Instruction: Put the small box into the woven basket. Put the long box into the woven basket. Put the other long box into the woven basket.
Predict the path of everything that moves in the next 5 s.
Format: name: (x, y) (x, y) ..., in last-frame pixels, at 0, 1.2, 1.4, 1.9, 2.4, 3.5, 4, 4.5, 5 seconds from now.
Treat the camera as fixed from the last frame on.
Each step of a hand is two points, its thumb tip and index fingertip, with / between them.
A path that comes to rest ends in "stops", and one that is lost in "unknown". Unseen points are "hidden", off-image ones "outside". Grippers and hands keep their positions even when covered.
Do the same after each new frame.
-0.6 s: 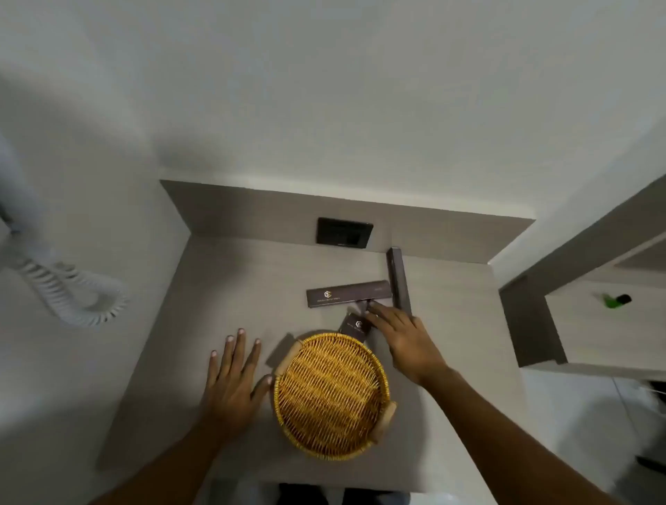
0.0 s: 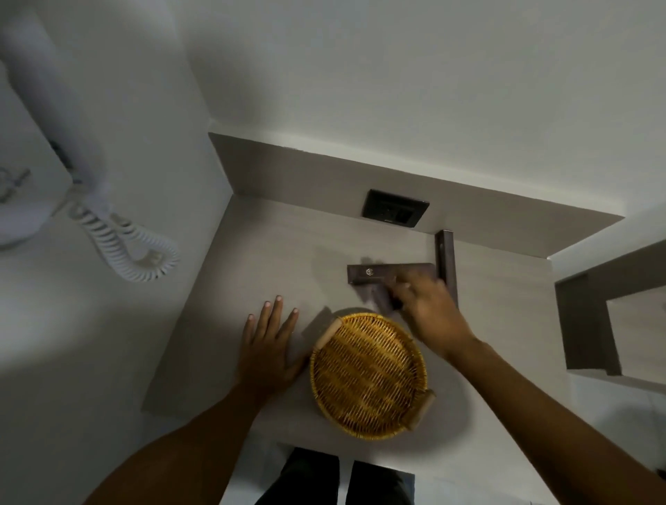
small dark box: (384, 299) (348, 403) stops
small dark box: hidden (405, 298) (365, 374) stops
flat long brown box: (390, 273) (390, 273) (390, 273) (390, 273) (385, 274) (358, 345) stops
narrow long dark box: (446, 268) (446, 268) (446, 268) (446, 268) (446, 268) (455, 282) (406, 349) (404, 357) (402, 378)
right hand: (393, 304)/(385, 283) (412, 312)/(396, 277) (363, 384)/(348, 360) (375, 321)/(368, 292) (414, 274)/(399, 251) (453, 293)/(458, 298) (395, 374)/(422, 333) (388, 375)/(432, 317) (400, 362)/(426, 321)

